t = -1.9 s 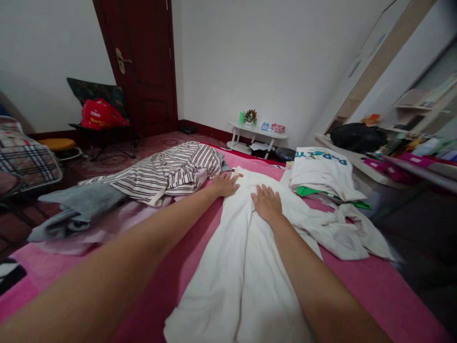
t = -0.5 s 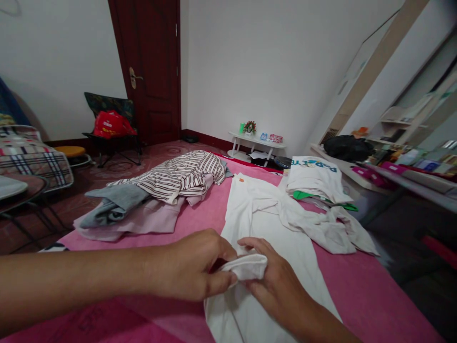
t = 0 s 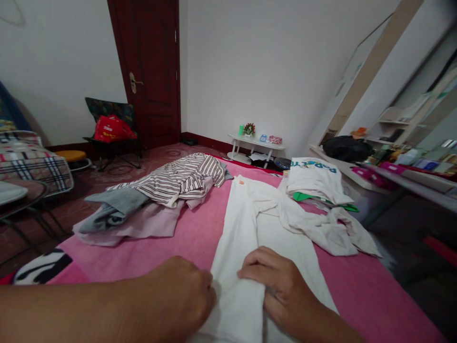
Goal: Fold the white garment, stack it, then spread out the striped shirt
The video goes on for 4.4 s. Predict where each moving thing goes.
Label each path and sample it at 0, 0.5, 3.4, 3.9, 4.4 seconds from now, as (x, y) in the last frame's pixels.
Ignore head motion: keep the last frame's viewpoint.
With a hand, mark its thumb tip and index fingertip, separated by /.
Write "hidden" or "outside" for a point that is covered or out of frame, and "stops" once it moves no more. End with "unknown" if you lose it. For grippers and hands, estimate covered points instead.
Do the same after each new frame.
white long-sleeved top: (270, 243) (272, 244) (265, 235) (269, 238) (259, 234)
left hand: (185, 319)/(201, 322) (250, 238)/(247, 245) (255, 199)/(256, 190) (254, 199)/(257, 194) (221, 176)/(224, 174)
right hand: (256, 286)/(237, 285) (224, 322)/(226, 318) (285, 206)/(279, 204) (343, 224)/(343, 227) (290, 214)/(283, 207)

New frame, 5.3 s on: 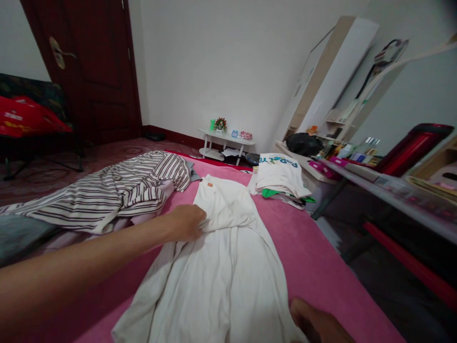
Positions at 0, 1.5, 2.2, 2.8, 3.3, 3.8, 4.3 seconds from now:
white long-sleeved top: (225, 252) (215, 236) (215, 237) (214, 239) (215, 245) (214, 215) (231, 234)
left hand: (200, 233)/(200, 228) (157, 180)/(163, 172) (107, 167)/(113, 166) (121, 155)/(117, 164) (214, 189)/(205, 208) (241, 246)/(243, 251) (227, 219)/(228, 220)

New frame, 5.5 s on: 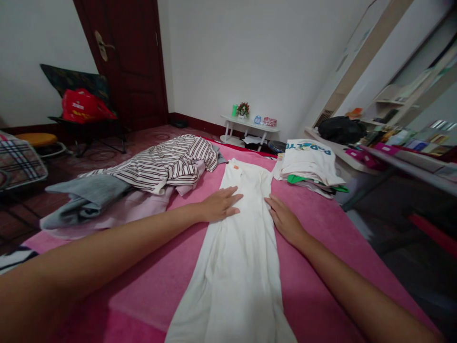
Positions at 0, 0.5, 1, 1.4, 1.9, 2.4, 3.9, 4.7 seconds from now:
left hand: (239, 212)/(242, 196) (210, 273)/(235, 250) (226, 278)/(238, 279) (226, 263)/(240, 218) (218, 299)/(222, 295) (229, 254)/(234, 248) (231, 239)/(234, 226) (203, 256)/(230, 248)
right hand: (271, 210)/(264, 200) (261, 318)/(248, 309) outside/(240, 331) (264, 223)/(263, 212) (235, 329)/(229, 302) (240, 316)/(229, 284) (259, 238)/(258, 225) (283, 264)/(267, 245)

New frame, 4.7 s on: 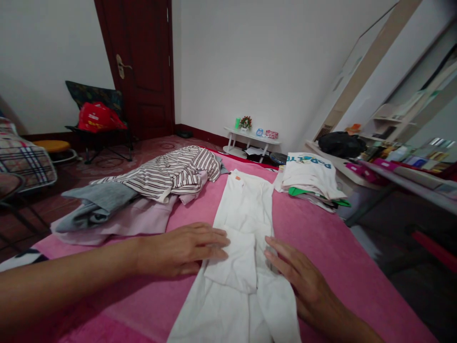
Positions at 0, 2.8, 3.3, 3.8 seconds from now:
white long-sleeved top: (241, 244) (251, 206) (247, 211) (247, 205)
left hand: (203, 266)/(230, 259) (238, 187)/(235, 188) (239, 190)/(240, 182) (235, 188)/(237, 181)
right hand: (283, 279)/(267, 258) (270, 193)/(269, 188) (266, 193)/(264, 186) (266, 189)/(263, 185)

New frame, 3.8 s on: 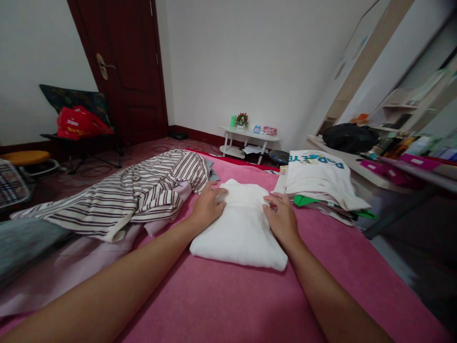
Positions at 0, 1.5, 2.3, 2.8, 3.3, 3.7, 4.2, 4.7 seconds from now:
white long-sleeved top: (241, 227) (298, 237) (287, 227) (328, 114) (316, 167) (314, 167) (312, 165) (315, 168)
left hand: (224, 203)/(228, 193) (197, 181)/(204, 183) (210, 188)/(213, 186) (211, 188)/(213, 184) (214, 188)/(215, 184) (216, 191)/(216, 187) (217, 192)/(218, 189) (216, 193)/(219, 191)
right hand: (265, 204)/(261, 197) (342, 230)/(334, 228) (319, 204)/(316, 192) (363, 82)/(373, 75) (324, 175)/(340, 170) (334, 187)/(331, 173) (306, 178)/(311, 174) (313, 192)/(330, 174)

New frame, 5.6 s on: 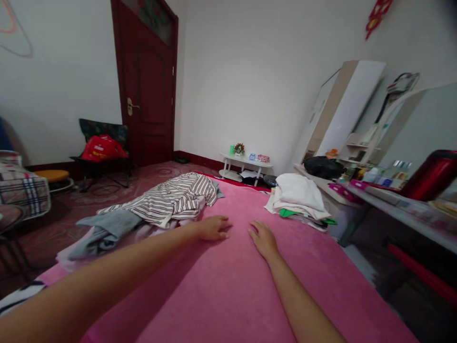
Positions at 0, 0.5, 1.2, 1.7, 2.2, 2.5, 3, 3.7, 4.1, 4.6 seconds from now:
striped shirt: (171, 198) (180, 197) (178, 198) (208, 199) (239, 242) (238, 243) (245, 248) (250, 235) (252, 225) (248, 244)
left hand: (228, 234)/(232, 226) (186, 200)/(177, 198) (178, 190)/(174, 192) (249, 201)/(249, 200) (232, 212)/(233, 212) (221, 214)/(219, 214) (234, 228)/(233, 219) (224, 199)/(223, 205) (200, 179)/(201, 186) (220, 163)/(220, 163)
right hand: (251, 229)/(250, 223) (252, 230)/(250, 223) (253, 231)/(250, 225) (274, 218)/(267, 217) (263, 222)/(264, 219) (256, 228)/(256, 218) (279, 210)/(276, 204) (324, 223)/(326, 219) (343, 229)/(343, 216) (322, 201)/(325, 193)

